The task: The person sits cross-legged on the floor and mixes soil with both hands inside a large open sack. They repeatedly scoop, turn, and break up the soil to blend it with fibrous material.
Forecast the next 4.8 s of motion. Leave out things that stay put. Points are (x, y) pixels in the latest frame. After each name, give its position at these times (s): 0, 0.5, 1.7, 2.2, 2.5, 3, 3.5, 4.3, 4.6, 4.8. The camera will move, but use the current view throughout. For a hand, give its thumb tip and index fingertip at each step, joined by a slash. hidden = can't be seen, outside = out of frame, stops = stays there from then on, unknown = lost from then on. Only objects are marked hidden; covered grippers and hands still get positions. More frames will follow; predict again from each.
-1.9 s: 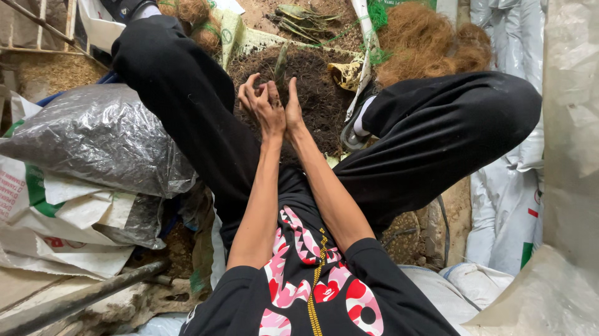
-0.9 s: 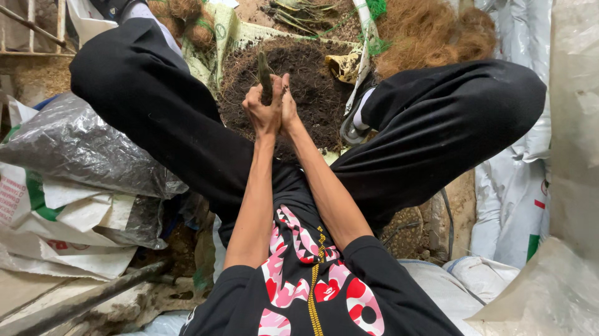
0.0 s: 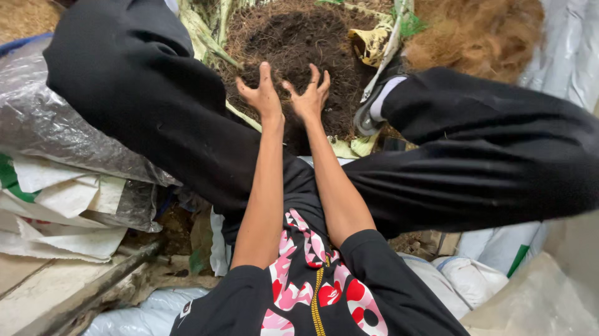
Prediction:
green plant cutting with soil root ball: (255, 77) (265, 87) (275, 67) (276, 72) (280, 76) (276, 81) (276, 84) (268, 80) (262, 78) (270, 77)
left hand: (263, 64)/(237, 75) (274, 76)/(263, 73) (262, 61)/(266, 57) (274, 67)/(271, 70) (287, 71)/(285, 68) (273, 72)/(274, 67) (290, 80)/(287, 77) (286, 76)/(276, 71) (281, 77)/(268, 69) (263, 63)/(262, 70)
right hand: (286, 85)/(314, 64) (280, 87)/(279, 71) (301, 47)/(296, 40) (310, 46)/(303, 37) (305, 49)/(297, 45) (298, 51)/(295, 39) (305, 60)/(292, 53) (278, 115)/(280, 92) (300, 67)/(306, 63) (286, 79)/(292, 58)

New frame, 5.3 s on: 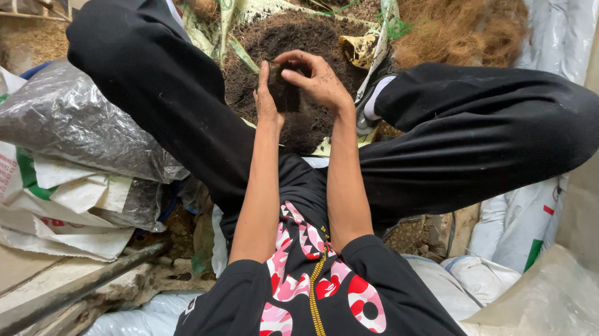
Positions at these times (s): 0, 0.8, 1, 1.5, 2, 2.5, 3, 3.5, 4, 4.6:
green plant cutting with soil root ball: (274, 81) (270, 83) (265, 84) (261, 82) (260, 80) (269, 79) (266, 82) (283, 77) (287, 76) (259, 79)
left hand: (264, 63)/(277, 63) (261, 64)/(275, 69) (260, 64)/(260, 65) (272, 69)/(276, 73) (272, 70)/(258, 81) (250, 67)/(261, 65) (270, 71)/(267, 62) (300, 65)/(287, 60) (303, 62)/(295, 71) (267, 69)/(241, 84)
right hand: (285, 78)/(281, 64) (267, 73)/(267, 47) (278, 66)/(272, 49) (282, 137)/(281, 107) (295, 68)/(296, 61) (288, 70)/(283, 53) (282, 60)/(276, 51) (310, 58)/(272, 61) (304, 60)/(283, 67) (293, 72)/(306, 64)

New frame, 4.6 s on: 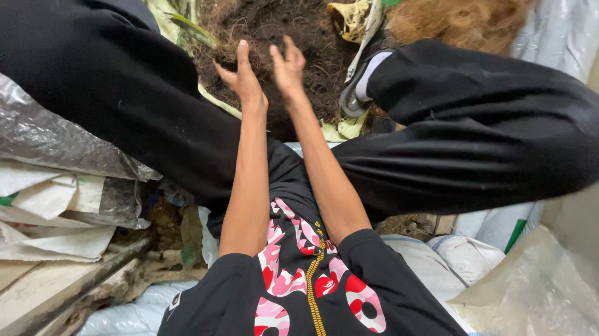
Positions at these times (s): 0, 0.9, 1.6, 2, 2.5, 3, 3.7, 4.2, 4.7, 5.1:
green plant cutting with soil root ball: (234, 56) (250, 61) (262, 57) (258, 37) (254, 54) (253, 54) (257, 56) stops
left hand: (243, 45)/(215, 60) (233, 54)/(238, 49) (257, 49)/(240, 54) (242, 36)/(259, 22) (239, 45)/(255, 33) (241, 47)/(255, 36) (236, 51)/(250, 37) (253, 47)/(249, 33) (243, 43)/(250, 40) (255, 41)/(264, 37)
right hand: (273, 46)/(287, 34) (274, 78)/(262, 68) (320, 26)/(321, 18) (277, 24)/(279, 12) (269, 32)/(270, 22) (264, 34)/(259, 22) (300, 42)/(301, 34) (268, 86)/(261, 67) (275, 26)/(269, 25) (278, 37)/(262, 26)

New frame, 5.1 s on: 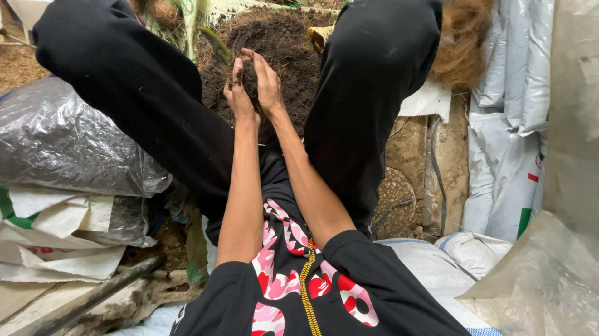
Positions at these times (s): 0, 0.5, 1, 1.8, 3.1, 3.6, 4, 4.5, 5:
left hand: (238, 63)/(247, 61) (260, 67)/(256, 64) (222, 68)/(234, 60) (253, 58)/(248, 72) (232, 66)/(222, 77) (227, 71)/(230, 67) (233, 71)/(257, 63) (227, 73)/(250, 58) (220, 68)/(249, 59)
right hand: (259, 59)/(246, 53) (269, 55)/(269, 41) (260, 58)/(242, 59) (265, 59)/(245, 61) (266, 118)/(268, 103) (281, 36)/(268, 41) (251, 48)/(247, 38) (250, 43)/(240, 39) (254, 45)/(248, 45)

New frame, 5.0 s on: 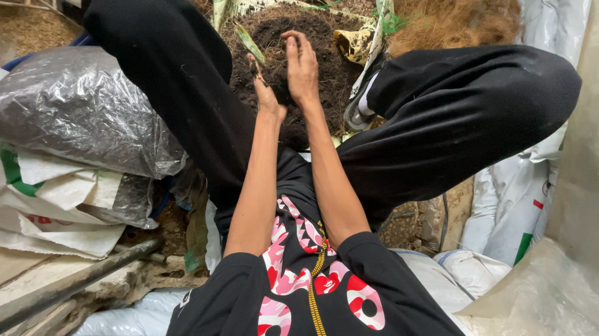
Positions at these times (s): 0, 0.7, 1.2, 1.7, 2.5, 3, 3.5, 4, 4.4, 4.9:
green plant cutting with soil root ball: (272, 75) (269, 73) (286, 65) (279, 70) (266, 80) (268, 77) (278, 73) (279, 68) stops
left hand: (252, 61)/(279, 56) (267, 56)/(271, 55) (277, 53)/(283, 60) (290, 56)/(284, 66) (259, 55)/(255, 59) (277, 66)/(253, 70) (271, 67)/(277, 60) (257, 62)/(283, 52) (263, 60)/(284, 50) (292, 65)/(293, 67)
right hand: (291, 42)/(283, 41) (295, 46)/(278, 40) (300, 51)/(280, 53) (301, 51)/(280, 71) (283, 98)/(288, 77) (275, 107)/(276, 94) (309, 37)/(300, 37) (291, 40)/(280, 37) (282, 43)/(281, 43) (303, 48)/(309, 40)

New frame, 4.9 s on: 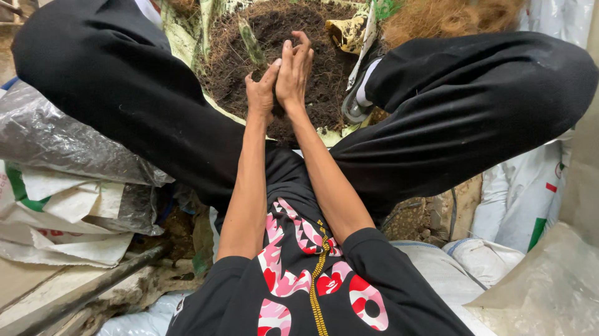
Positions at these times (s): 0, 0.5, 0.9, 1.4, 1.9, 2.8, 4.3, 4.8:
green plant cutting with soil root ball: (268, 71) (258, 75) (254, 80) (261, 79) (262, 70) (270, 70) (252, 75) (252, 77)
left hand: (277, 66)/(279, 66) (267, 63)/(269, 62) (264, 72)/(265, 63) (259, 69)/(263, 62) (250, 60)/(265, 48) (282, 67)/(286, 66) (253, 67)/(245, 68) (254, 67)/(248, 64)
right hand: (288, 46)/(295, 36) (279, 81)/(297, 64) (265, 112)/(268, 93) (301, 33)/(297, 45) (269, 42)/(262, 36) (301, 42)/(288, 44) (255, 60)/(250, 52) (288, 68)/(295, 63)

